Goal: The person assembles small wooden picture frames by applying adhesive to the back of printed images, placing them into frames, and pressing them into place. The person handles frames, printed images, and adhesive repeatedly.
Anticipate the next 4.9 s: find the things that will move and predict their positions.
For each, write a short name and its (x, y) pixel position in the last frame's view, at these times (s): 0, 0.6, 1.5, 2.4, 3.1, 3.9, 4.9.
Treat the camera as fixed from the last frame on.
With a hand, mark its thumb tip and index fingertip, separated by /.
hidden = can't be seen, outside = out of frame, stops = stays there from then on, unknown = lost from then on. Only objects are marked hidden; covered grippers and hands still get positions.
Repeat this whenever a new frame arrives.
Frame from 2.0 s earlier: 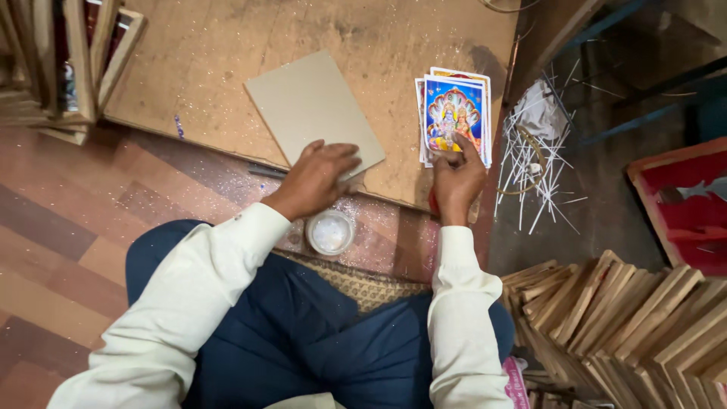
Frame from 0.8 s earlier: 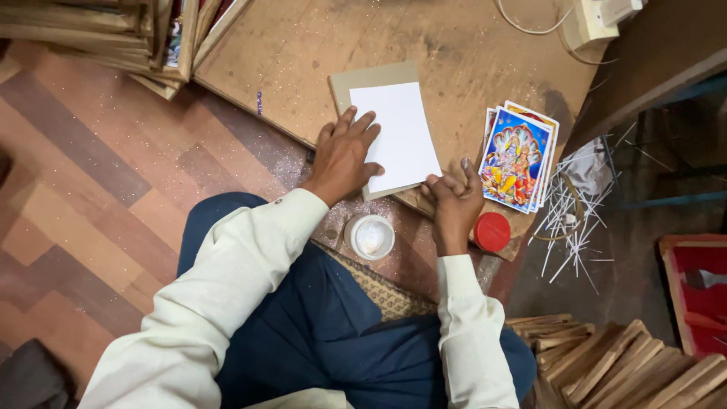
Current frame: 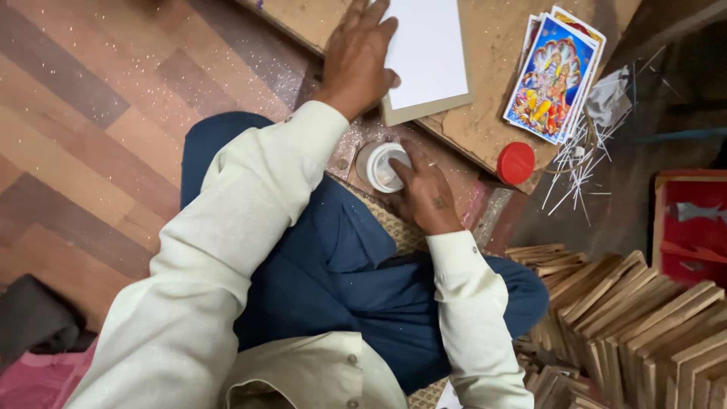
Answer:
left hand: (395, 80)/(393, 23) (394, 78)/(395, 31) (392, 73)/(392, 26) (394, 82)/(393, 16) (395, 82)/(390, 16) (389, 60)/(388, 41) (392, 78)/(392, 29)
right hand: (382, 198)/(394, 159) (373, 184)/(391, 144) (379, 182)/(402, 152) (428, 70)/(435, 47) (460, 8)/outside (403, 6)/outside (447, 30)/(444, 4)

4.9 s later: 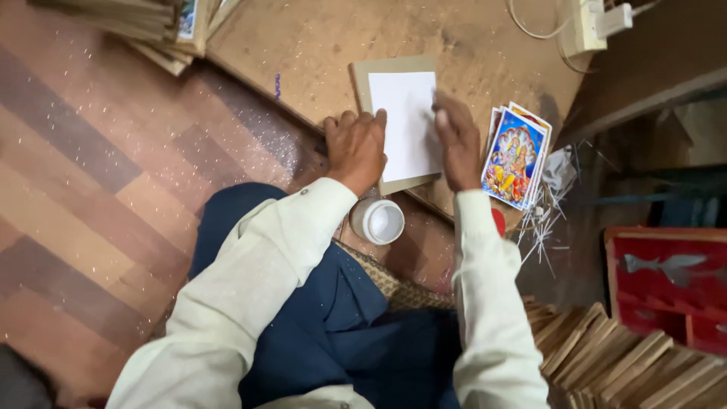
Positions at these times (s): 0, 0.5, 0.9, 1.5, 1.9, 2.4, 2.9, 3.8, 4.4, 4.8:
wooden frame with tan backing: (400, 123) (400, 123) (400, 123) (400, 123) (400, 123) (400, 123) (400, 123) (401, 122) (385, 105) (392, 126)
blue deity print: (406, 126) (406, 125) (404, 125) (405, 125) (404, 124) (404, 125) (402, 126) (419, 129) (510, 182) (516, 178)
left hand: (379, 154)/(381, 116) (380, 151)/(381, 120) (374, 151)/(379, 122) (373, 146)/(379, 117) (373, 150)/(377, 118) (374, 148)/(378, 122) (369, 143)/(377, 122) (371, 140)/(354, 120) (375, 151)/(373, 139) (375, 186)/(383, 178)
right hand: (426, 120)/(423, 101) (387, 151)/(384, 130) (439, 138)/(440, 120) (398, 185)/(398, 165) (415, 183)/(417, 164) (429, 180)/(435, 161) (421, 118)/(412, 91) (431, 193)/(436, 169) (524, 189)/(526, 176) (528, 186)/(529, 174)

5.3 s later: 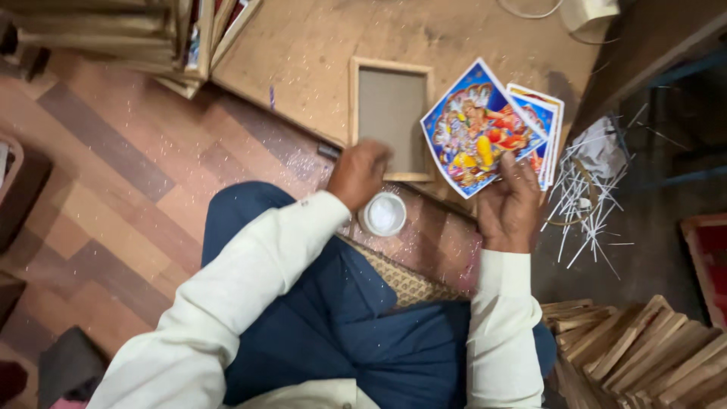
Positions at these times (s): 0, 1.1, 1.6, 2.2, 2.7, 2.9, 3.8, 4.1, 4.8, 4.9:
blue deity print: (482, 128) (478, 138) (493, 139) (487, 154) (494, 151) (487, 148) (490, 143) (438, 102) (409, 127) (408, 126)
left hand: (379, 156)/(386, 147) (375, 179)/(366, 180) (380, 174)/(389, 171) (397, 162)/(392, 162) (392, 180)/(394, 179) (398, 177)/(396, 175) (330, 98)/(325, 92) (319, 71)/(317, 63) (335, 81)/(334, 80) (339, 85)/(341, 82)
right hand: (508, 155)/(508, 138) (515, 158)/(512, 150) (523, 160)/(522, 147) (505, 169)/(507, 160) (524, 167)/(525, 151) (517, 155)/(518, 142) (509, 146)/(512, 129) (474, 116)/(473, 98) (436, 155)/(441, 146) (433, 153)/(441, 145)

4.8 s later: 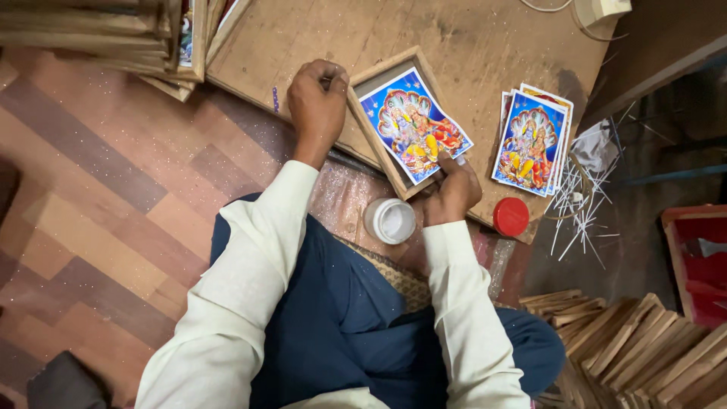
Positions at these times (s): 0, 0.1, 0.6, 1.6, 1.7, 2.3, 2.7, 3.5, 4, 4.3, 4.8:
wooden frame with tan backing: (409, 122) (409, 122) (409, 122) (406, 121) (406, 122) (404, 122) (402, 121) (410, 128) (407, 129) (399, 131) (393, 131)
blue deity print: (415, 125) (414, 124) (409, 123) (407, 125) (407, 125) (403, 123) (404, 123) (406, 131) (407, 129) (400, 134) (394, 133)
left hand: (342, 78)/(340, 76) (347, 82)/(348, 80) (402, 151)/(400, 115) (404, 164)/(404, 121) (404, 166)/(406, 123) (397, 142)/(399, 107) (417, 122)/(407, 72) (366, 108)/(369, 101) (367, 113)/(365, 104) (372, 98)/(383, 78) (415, 132)/(402, 89)
right hand: (443, 155)/(448, 145) (440, 153)/(447, 144) (433, 153)/(441, 148) (442, 182)/(469, 148) (436, 179)/(463, 144) (395, 169)/(442, 118) (398, 180)/(446, 134) (380, 109)/(450, 63) (397, 189)/(454, 113) (407, 193)/(467, 125) (392, 207)/(453, 130)

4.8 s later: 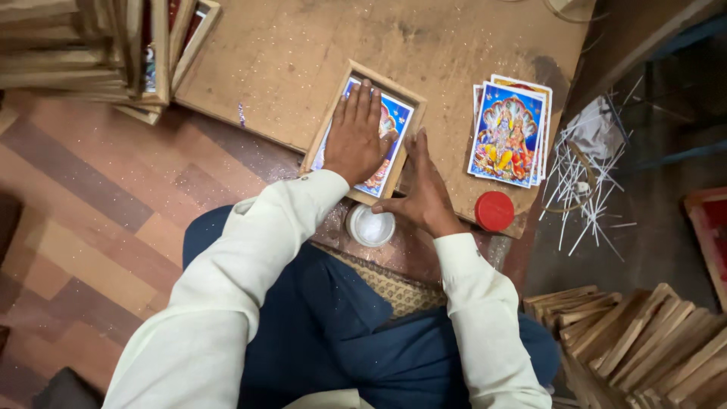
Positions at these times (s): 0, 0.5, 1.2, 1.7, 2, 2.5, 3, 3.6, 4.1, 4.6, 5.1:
left hand: (392, 134)/(375, 92) (396, 138)/(400, 104) (374, 197)/(392, 129) (392, 132)/(381, 93) (393, 141)/(396, 108) (351, 182)/(377, 113) (344, 164)/(380, 111) (385, 154)/(392, 116) (385, 149)/(390, 112) (391, 138)/(400, 108) (395, 132)/(368, 85)
right hand: (374, 211)/(428, 128) (374, 210)/(429, 128) (373, 210)/(425, 128) (371, 210)/(419, 127) (370, 212)/(420, 129) (369, 210)/(418, 127) (369, 210)/(415, 127) stops

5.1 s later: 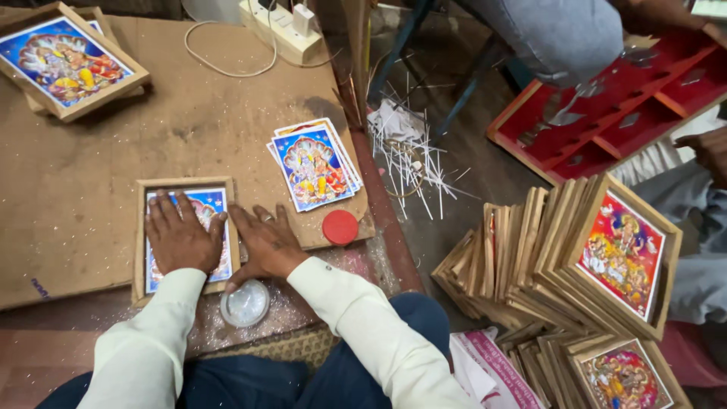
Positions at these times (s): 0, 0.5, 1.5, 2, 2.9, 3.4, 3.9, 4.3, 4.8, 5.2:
blue deity print: (312, 168) (312, 168) (312, 168) (312, 168) (312, 168) (312, 168) (309, 165) (304, 167) (259, 165) (218, 220)
light gray board: hidden hidden hidden hidden hidden hidden (201, 240) (184, 227) (221, 213) (209, 175)
left hand: (223, 213)/(174, 189) (204, 298)/(205, 272) unknown
right hand: (231, 296)/(232, 204) (232, 290)/(234, 204) (248, 235)/(256, 191) (247, 242)/(253, 199) (244, 276)/(237, 239) (272, 219)/(303, 169) (300, 206)/(320, 162) (303, 212)/(304, 189) (258, 211)/(255, 195) (252, 214)/(264, 194)

